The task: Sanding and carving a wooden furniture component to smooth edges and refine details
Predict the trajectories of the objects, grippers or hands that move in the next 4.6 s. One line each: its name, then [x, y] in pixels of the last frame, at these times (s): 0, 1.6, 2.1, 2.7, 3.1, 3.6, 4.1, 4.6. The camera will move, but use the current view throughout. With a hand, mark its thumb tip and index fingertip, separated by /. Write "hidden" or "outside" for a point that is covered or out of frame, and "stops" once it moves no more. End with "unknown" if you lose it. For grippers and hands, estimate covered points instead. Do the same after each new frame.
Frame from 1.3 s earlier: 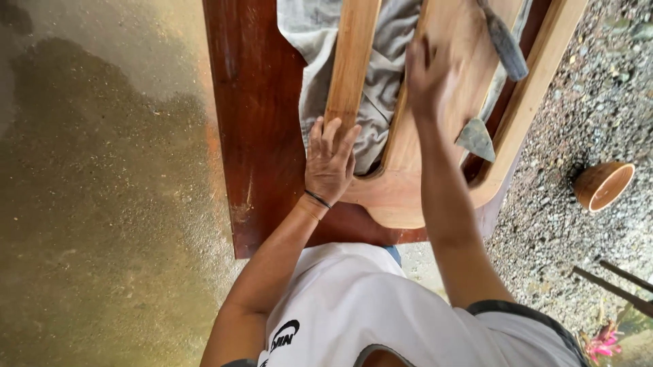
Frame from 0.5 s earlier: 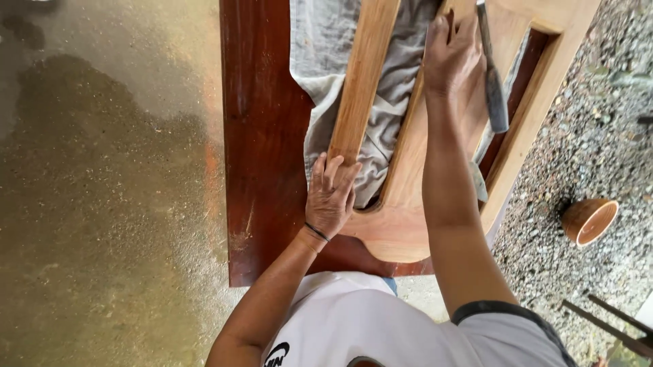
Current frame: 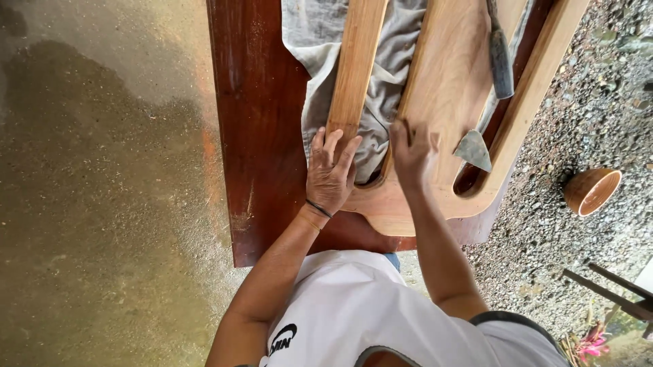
folded brown sandpaper: [407, 133] [411, 115] [405, 141] [397, 168] [429, 46] [431, 75] [426, 76] [421, 78]
right hand: [393, 123]/[402, 137] [408, 111]/[410, 119] unknown

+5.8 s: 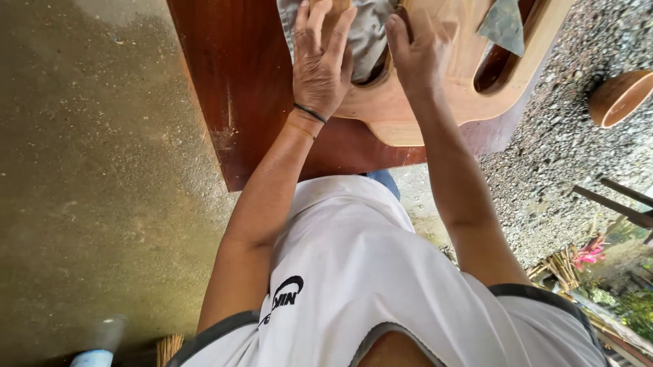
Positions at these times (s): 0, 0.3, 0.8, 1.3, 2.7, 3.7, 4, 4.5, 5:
folded brown sandpaper: [403, 19] [394, 50] [399, 120] [392, 85] [375, 70] [384, 95] [386, 108] [392, 58] [404, 83]
left hand: [340, 45]/[352, 12] [344, 41]/[345, 15] [340, 37]/[347, 11] [351, 100]/[360, 84] [354, 106]/[355, 79] [350, 77]/[344, 49] [346, 76]/[349, 52] [340, 76]/[342, 52] [342, 73]/[344, 49]
right hand: [395, 22]/[399, 41] [389, 54]/[391, 69] [396, 99]/[405, 123] [386, 72]/[393, 89] [372, 71]/[383, 85] [378, 87]/[383, 96] [379, 100]/[382, 109] [382, 60]/[394, 79] [390, 72]/[403, 87]

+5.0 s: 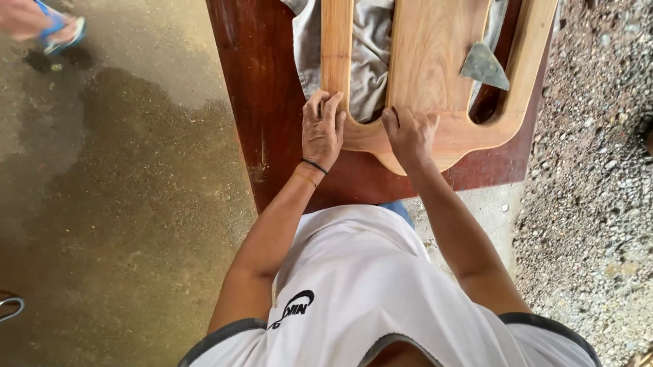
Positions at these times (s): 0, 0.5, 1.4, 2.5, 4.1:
folded brown sandpaper: [395, 114] [393, 99] [407, 119] [378, 147] [502, 137]
left hand: [342, 110]/[340, 92] [376, 148]/[373, 124] [363, 145]/[362, 120] [328, 106]/[327, 71] [390, 148]/[391, 118]
right hand: [381, 107]/[395, 117] [384, 101]/[400, 110] [392, 115]/[405, 127] [378, 131]/[385, 151] [509, 126]/[505, 141]

